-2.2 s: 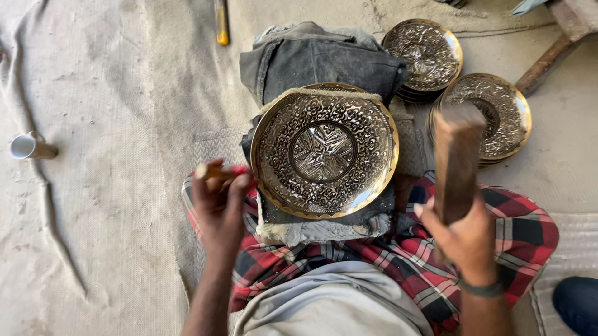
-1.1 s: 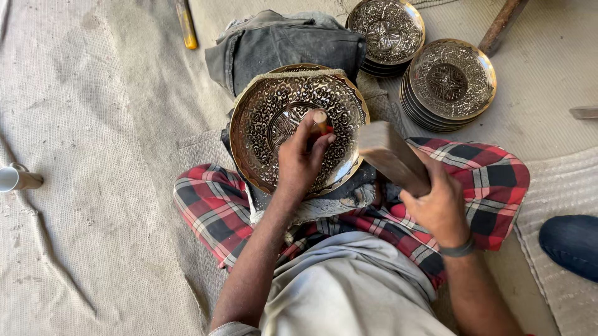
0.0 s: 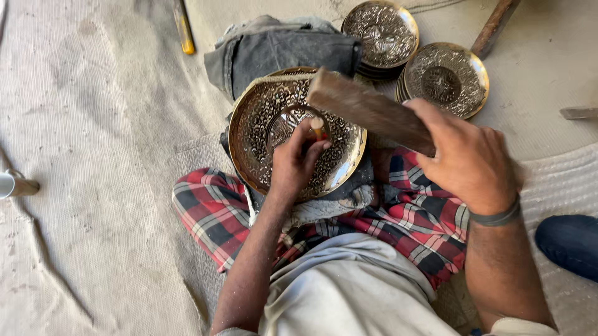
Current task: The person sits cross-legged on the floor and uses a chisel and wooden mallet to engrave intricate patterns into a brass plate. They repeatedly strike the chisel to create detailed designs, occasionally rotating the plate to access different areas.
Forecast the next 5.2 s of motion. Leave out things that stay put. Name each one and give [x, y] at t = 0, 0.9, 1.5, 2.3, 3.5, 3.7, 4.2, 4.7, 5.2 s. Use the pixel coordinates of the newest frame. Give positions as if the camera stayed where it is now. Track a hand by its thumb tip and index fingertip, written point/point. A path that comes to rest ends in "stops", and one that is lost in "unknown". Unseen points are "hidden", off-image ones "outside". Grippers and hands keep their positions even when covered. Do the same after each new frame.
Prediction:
orange-handled chisel with red band: [319, 130] [318, 132] [317, 138] [313, 142] [311, 145] [311, 150] [312, 153] [311, 152] [311, 157]
wooden block mallet: [383, 117] [420, 93] [371, 130] [371, 136] [440, 120] [393, 135] [378, 147] [367, 150] [364, 162]
left hand: [324, 143]/[315, 118] [321, 150]/[315, 124] [321, 155]/[314, 129] [315, 160]/[310, 131] [314, 163]/[312, 134] [314, 164]/[314, 135] [311, 168]/[314, 144] [309, 170]/[316, 137] [309, 174]/[320, 147]
right hand: [410, 154]/[410, 108] [395, 156]/[404, 131] [401, 164]/[404, 125] [407, 170]/[404, 126] [394, 173]/[403, 141] [391, 178]/[400, 136] [396, 186]/[403, 154] [389, 190]/[394, 157] [384, 189]/[392, 159]

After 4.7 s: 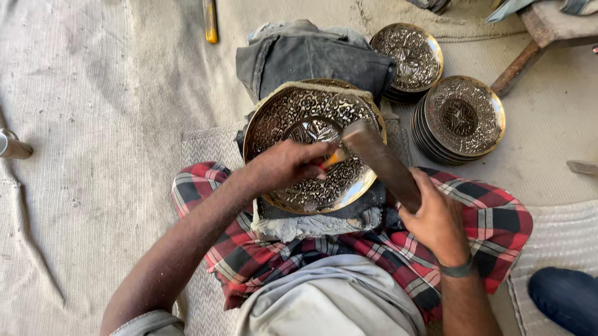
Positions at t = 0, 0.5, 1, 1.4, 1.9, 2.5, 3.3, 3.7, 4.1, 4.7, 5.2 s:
orange-handled chisel with red band: [331, 161] [330, 166] [331, 165] [299, 143] [341, 156] [345, 157] [341, 158] [339, 165] stops
wooden block mallet: [383, 166] [379, 177] [434, 171] [399, 138] [438, 140] [445, 150] [432, 153] [427, 170] [442, 170] [446, 176] [448, 190]
left hand: [326, 178]/[338, 146] [326, 182]/[340, 157] [324, 182]/[339, 161] [301, 147]/[300, 125] [343, 173]/[345, 143] [344, 176]/[351, 147] [338, 177]/[348, 152] [336, 178]/[349, 149] [335, 183]/[349, 154] stops
right hand: [399, 209]/[410, 177] [396, 208]/[407, 178] [390, 205]/[411, 182] [372, 171]/[393, 139] [397, 175]/[415, 143] [432, 194]/[447, 168] [415, 202]/[431, 188] [412, 204]/[425, 183] [409, 211]/[423, 190] [404, 214]/[418, 200] [397, 218]/[407, 212]

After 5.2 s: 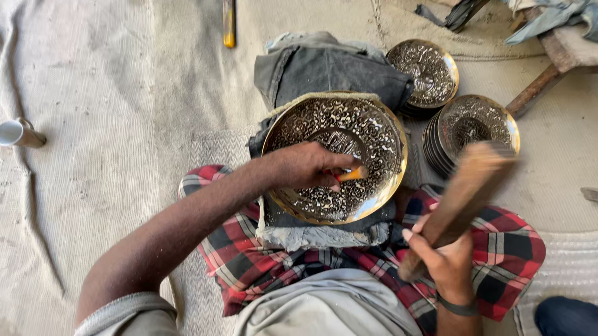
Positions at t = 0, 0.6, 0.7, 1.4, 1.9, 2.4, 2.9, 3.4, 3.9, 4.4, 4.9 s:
orange-handled chisel with red band: [349, 175] [348, 177] [345, 180] [307, 147] [245, 81] [257, 83] [278, 88] [300, 152] [354, 168] stops
wooden block mallet: [460, 205] [462, 209] [391, 201] [442, 129] [460, 117] [418, 91] [433, 70] [443, 169] [447, 186] [432, 160] [478, 155]
beige rope: [323, 94] [323, 94] [323, 94] [323, 94] [276, 112] [293, 99] [336, 93] [337, 121] stops
left hand: [340, 191]/[362, 165] [336, 193]/[362, 171] [335, 191]/[361, 170] [318, 159]/[315, 138] [259, 97]/[247, 72] [266, 109]/[263, 81] [280, 109]/[278, 83] [306, 168]/[305, 142] [353, 183]/[356, 152] [351, 183]/[354, 151] [352, 185]/[358, 154]
right hand: [405, 230]/[416, 225] [403, 232]/[418, 221] [402, 233]/[417, 215] [405, 163]/[433, 136] [418, 159]/[421, 130] [406, 133]/[401, 103] [392, 132]/[402, 99] [417, 194]/[429, 176] [424, 223]/[439, 210] [444, 199]/[461, 160] [439, 203]/[453, 189]

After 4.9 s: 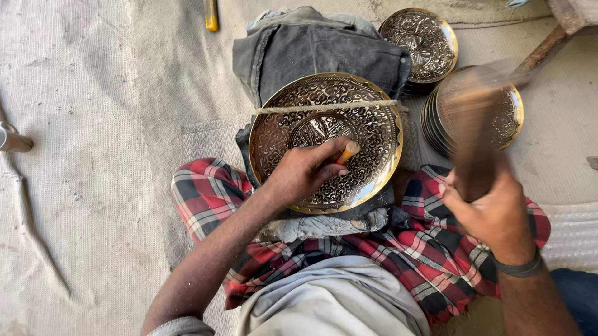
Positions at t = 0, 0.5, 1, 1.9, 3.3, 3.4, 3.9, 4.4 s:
orange-handled chisel with red band: [345, 155] [345, 157] [343, 161] [344, 163] [340, 168] [339, 168] [339, 168] [335, 174]
wooden block mallet: [477, 135] [490, 149] [435, 163] [465, 178] [462, 187] [419, 179] [469, 188] [432, 194]
left hand: [344, 175]/[349, 142] [343, 176]/[348, 144] [341, 176]/[348, 143] [336, 181]/[350, 150] [332, 184]/[352, 157] [330, 186]/[350, 162] [330, 186]/[353, 163] [326, 186]/[349, 167]
right hand: [437, 188]/[451, 172] [440, 191]/[453, 170] [428, 202]/[440, 173] [417, 210]/[432, 194] [405, 215]/[419, 201] [404, 214]/[417, 203] [401, 213]/[424, 193] [394, 213]/[410, 199]

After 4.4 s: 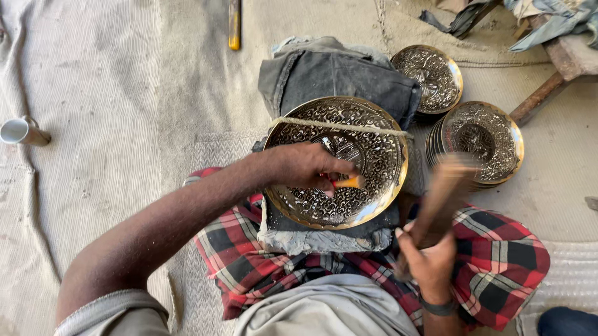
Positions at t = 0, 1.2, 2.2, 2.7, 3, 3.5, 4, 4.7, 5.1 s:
orange-handled chisel with red band: [346, 183] [356, 163] [361, 169] [358, 174] [357, 177] [358, 176] [356, 179] stops
wooden block mallet: [437, 210] [453, 169] [488, 186] [430, 188] [449, 190] [409, 195] [458, 200] [427, 206] [456, 215]
left hand: [336, 193]/[360, 177] [355, 181]/[363, 149] [358, 186]/[368, 159] [355, 187]/[367, 164] [353, 189]/[368, 162] [351, 193]/[369, 165] [347, 198]/[368, 174] [342, 194]/[368, 176] [340, 199]/[367, 179]
right hand: [399, 226]/[415, 213] [421, 202]/[438, 180] [441, 217]/[454, 203] [430, 224]/[443, 201] [424, 221]/[440, 201] [420, 232]/[435, 207] [415, 234]/[435, 213] [400, 234]/[419, 214] [398, 235]/[424, 216]

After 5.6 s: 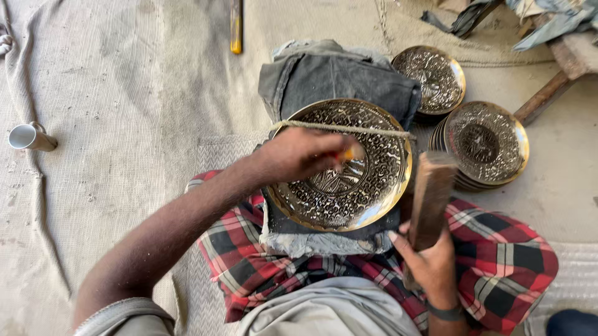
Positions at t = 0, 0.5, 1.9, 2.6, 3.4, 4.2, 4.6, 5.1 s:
orange-handled chisel with red band: [348, 153] [312, 177] [359, 171] [360, 173] [358, 177] [355, 182] stops
wooden block mallet: [430, 207] [432, 97] [456, 177] [435, 186] [495, 196] [471, 209] [433, 198] [482, 211]
left hand: [340, 168]/[354, 147] [324, 189]/[310, 166] [357, 185]/[366, 157] [354, 193]/[365, 165] [349, 196]/[367, 169] [346, 197]/[367, 172] [342, 198]/[364, 178] [341, 195]/[367, 174]
right hand: [390, 231]/[410, 216] [407, 151]/[428, 121] [445, 221]/[462, 188] [436, 221]/[455, 192] [433, 227]/[457, 206] [421, 232]/[441, 211] [415, 231]/[424, 219] [420, 230]/[442, 214]

